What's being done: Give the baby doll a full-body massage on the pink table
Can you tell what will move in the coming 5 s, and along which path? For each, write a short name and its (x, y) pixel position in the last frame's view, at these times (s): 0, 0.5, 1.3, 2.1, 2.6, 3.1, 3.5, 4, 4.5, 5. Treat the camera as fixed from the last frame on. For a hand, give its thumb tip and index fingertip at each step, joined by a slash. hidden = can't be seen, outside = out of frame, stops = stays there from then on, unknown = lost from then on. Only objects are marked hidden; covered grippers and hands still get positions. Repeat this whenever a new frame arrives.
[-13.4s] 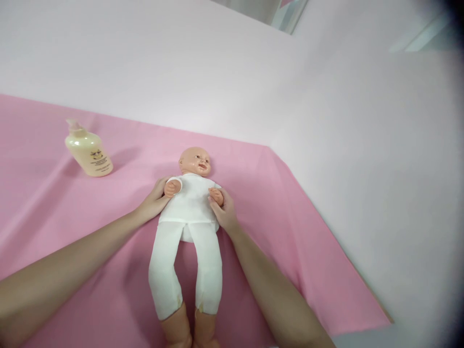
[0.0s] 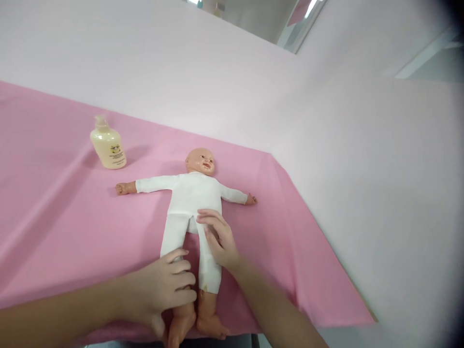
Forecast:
left hand: (179, 327)/(187, 301) (171, 283)/(175, 280) (157, 299)/(170, 274) (175, 313)/(177, 320) (172, 319)/(177, 329) (184, 315)/(200, 308) (185, 315)/(202, 308) (189, 317)/(204, 323) (186, 313)/(199, 322) (183, 314)/(179, 322)
right hand: (207, 227)/(196, 222) (183, 287)/(182, 261) (181, 276)/(180, 267) (183, 280)/(193, 271) (196, 252)/(212, 259) (189, 320)/(192, 286) (192, 294)/(188, 284) (177, 336)/(176, 286) (176, 308)/(177, 283) (172, 325)/(179, 282)

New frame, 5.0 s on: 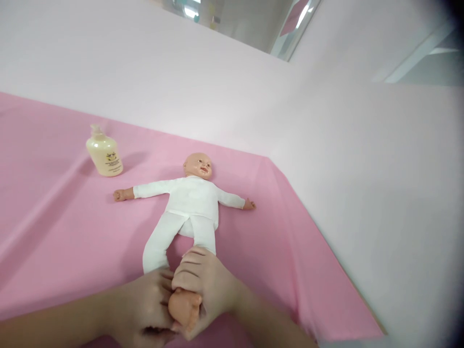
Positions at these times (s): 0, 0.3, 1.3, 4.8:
left hand: (177, 327)/(173, 336) (175, 326)/(163, 337) (170, 306)/(162, 320) unknown
right hand: (166, 340)/(174, 292) (169, 334)/(174, 289) (170, 307)/(179, 289) (204, 232)/(189, 216)

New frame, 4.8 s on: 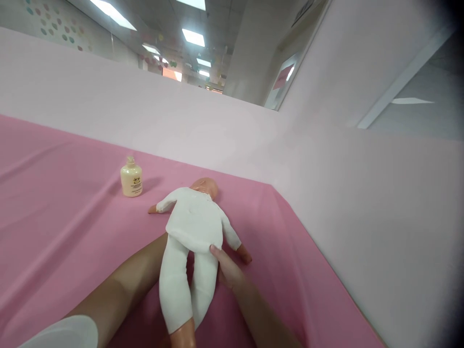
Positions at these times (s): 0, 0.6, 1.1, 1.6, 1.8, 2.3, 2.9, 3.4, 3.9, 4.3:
baby doll in white clothes: (194, 230) (206, 220) (199, 223) (199, 225) (198, 226) (201, 225) stops
right hand: (209, 248)/(196, 234) (220, 231)/(214, 228) (210, 237)/(217, 220) (217, 242)/(215, 223) (219, 241)/(214, 225) (207, 218)/(202, 205) (209, 218)/(204, 222) (209, 216)/(216, 201) (208, 219)/(203, 214) (213, 215)/(212, 227)

